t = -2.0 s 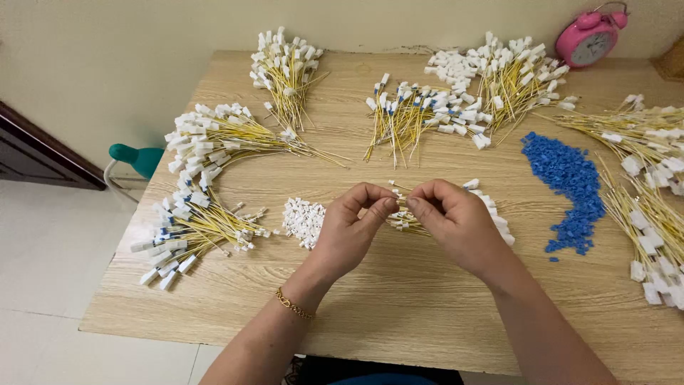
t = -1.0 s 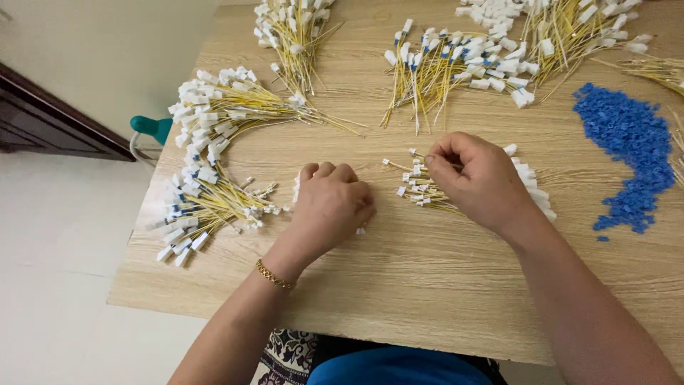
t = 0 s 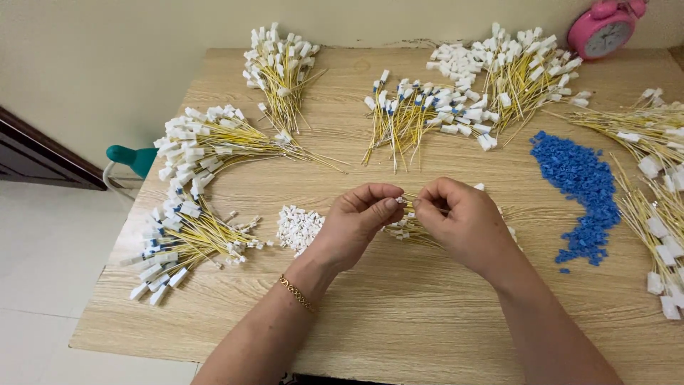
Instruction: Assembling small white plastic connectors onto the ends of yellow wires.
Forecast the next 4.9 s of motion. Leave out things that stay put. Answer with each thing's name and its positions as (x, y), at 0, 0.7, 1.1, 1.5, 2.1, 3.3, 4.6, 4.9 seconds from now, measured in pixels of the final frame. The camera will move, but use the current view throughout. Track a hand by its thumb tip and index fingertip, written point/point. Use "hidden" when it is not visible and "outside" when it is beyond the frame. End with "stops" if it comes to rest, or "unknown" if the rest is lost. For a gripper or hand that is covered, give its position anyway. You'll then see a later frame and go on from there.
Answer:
yellow wire with white plug: (413, 200) (414, 201) (413, 200) (440, 239) (447, 236) hidden hidden hidden
yellow wire with white plug: hidden hidden hidden hidden hidden (442, 147) (411, 216) (415, 216)
left hand: (390, 201)/(397, 194) (396, 205)/(402, 197) (399, 205)/(405, 199) (402, 202)/(406, 195) (405, 202)/(411, 196) (407, 191)/(399, 157) (405, 222)/(405, 216) (401, 226)/(406, 219)
right hand: (420, 205)/(423, 209) (416, 210)/(424, 210) (415, 204)/(418, 206) (415, 202)/(416, 207) (418, 203)/(426, 204) (492, 133)/(493, 122) (418, 226)/(420, 214) (425, 222)/(427, 222)

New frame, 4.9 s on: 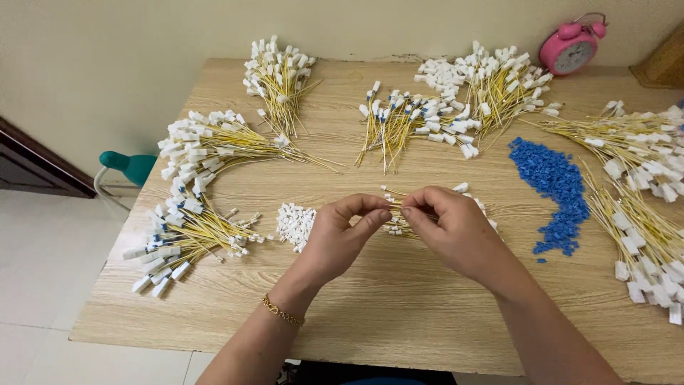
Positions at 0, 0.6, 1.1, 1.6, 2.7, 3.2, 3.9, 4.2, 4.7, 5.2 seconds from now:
yellow wire with white plug: (398, 206) (399, 209) (392, 206) (398, 200) (401, 203) (401, 204) (400, 202) (420, 227) hidden hidden
left hand: (386, 216)/(390, 210) (387, 214)/(391, 212) (381, 205)/(384, 210) (346, 243)/(338, 230) (373, 199)/(384, 191) (376, 202)/(383, 195) (386, 203)/(390, 199) (390, 202)/(395, 198) (387, 206)/(393, 197) (393, 192)/(384, 159)
right hand: (407, 211)/(408, 212) (408, 217)/(409, 218) (396, 212)/(399, 212) (400, 203)/(404, 205) (403, 205)/(407, 208) (401, 208)/(405, 210) (402, 202)/(405, 206) (402, 198)/(405, 201) (435, 144)/(436, 137) (477, 157)/(479, 144)

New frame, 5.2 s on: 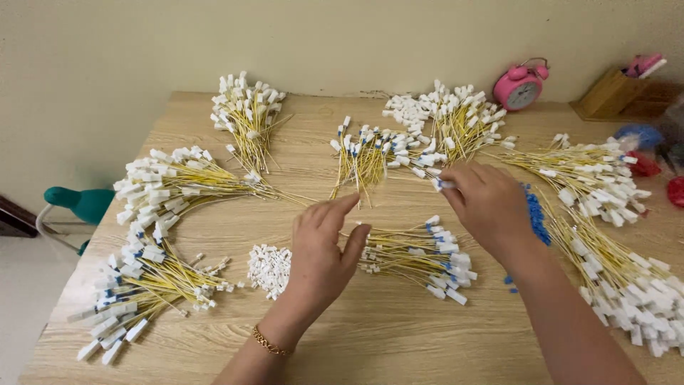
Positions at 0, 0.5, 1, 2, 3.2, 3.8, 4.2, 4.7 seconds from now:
yellow wire with white plug: (401, 182) (411, 231) (376, 246) (368, 242) (375, 243) (374, 248) stops
left hand: (366, 229)/(356, 197) (377, 243)/(378, 238) (368, 251)/(370, 244) (355, 240)/(358, 243) (319, 280)/(315, 274) (343, 242)/(350, 235) (349, 248)/(355, 240) (347, 250)/(354, 240)
right hand: (444, 190)/(445, 178) (457, 234)/(457, 220) (382, 250)/(381, 242) (376, 246)/(376, 247) (378, 248)/(380, 250) (377, 254)/(380, 255) stops

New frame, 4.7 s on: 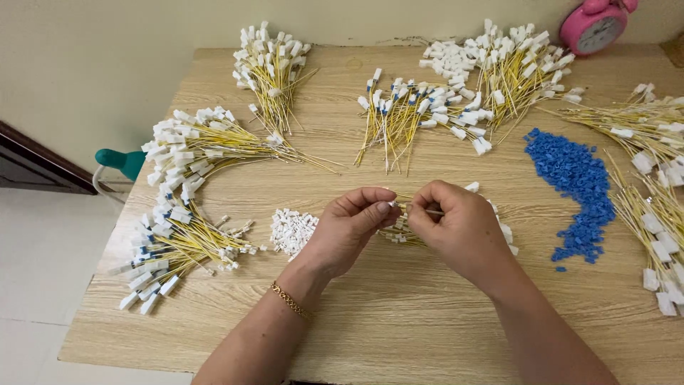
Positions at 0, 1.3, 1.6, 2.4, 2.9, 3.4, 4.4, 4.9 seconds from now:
yellow wire with white plug: hidden hidden hidden (436, 186) (434, 215) (407, 212) (409, 217) (400, 222)
left hand: (381, 206)/(389, 196) (395, 212)/(400, 203) (394, 210)/(399, 201) (442, 203)/(437, 176) (393, 217)/(394, 217) (394, 216)/(399, 215) (391, 220)/(399, 212) (387, 219)/(390, 221)
right hand: (411, 212)/(417, 212) (434, 126)/(432, 124) (427, 132)/(424, 118) (462, 189)/(455, 170) (447, 227)/(449, 203) (411, 219)/(415, 216) (420, 224)/(418, 225) (406, 228)/(405, 224)

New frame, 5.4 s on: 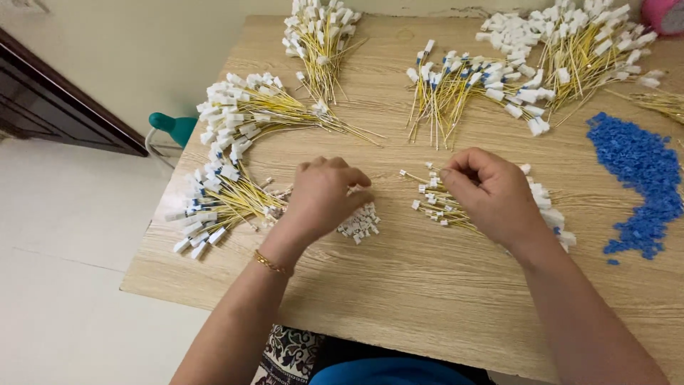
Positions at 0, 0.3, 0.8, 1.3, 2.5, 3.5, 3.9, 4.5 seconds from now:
yellow wire with white plug: (442, 171) (444, 173) (445, 174) (447, 172) (445, 178) (448, 179) (470, 204) hidden
left hand: (371, 196)/(362, 187) (380, 193)/(374, 189) (382, 191)/(377, 190) (410, 165)/(416, 159) (417, 170)/(428, 168) (425, 176)/(439, 175) (435, 176)/(437, 172) (429, 174)/(433, 154)
right hand: (446, 176)/(447, 179) (448, 179)/(450, 182) (450, 181)/(452, 184) (454, 179)/(451, 186) (454, 184)/(455, 188) (449, 182)/(453, 187) (462, 174)/(465, 172) (480, 85)/(482, 77)

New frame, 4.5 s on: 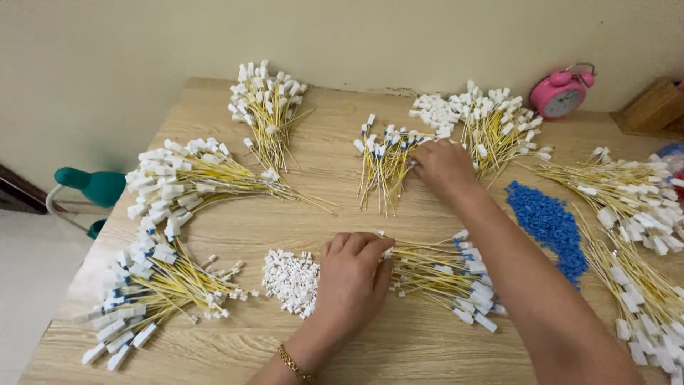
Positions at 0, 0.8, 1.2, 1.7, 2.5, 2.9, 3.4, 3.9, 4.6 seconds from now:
yellow wire with white plug: hidden (447, 278) (412, 280) (412, 279) (409, 281) (413, 280) (416, 276) (416, 271) (413, 269)
left hand: (386, 262)/(389, 242) (404, 284)/(402, 281) (398, 287)/(398, 282) (389, 273)/(394, 275) (389, 276)/(395, 270) (391, 280)/(396, 275) (371, 267)/(379, 263) (354, 261)/(359, 255) (355, 260)/(362, 259)
right hand: (418, 167)/(418, 160) (492, 295)/(504, 294) (424, 302)/(425, 271) (426, 296)/(431, 288) (427, 291)/(422, 287) (431, 288)/(425, 289) (434, 298)/(441, 278) (475, 289)/(459, 279) (462, 280)/(445, 275)

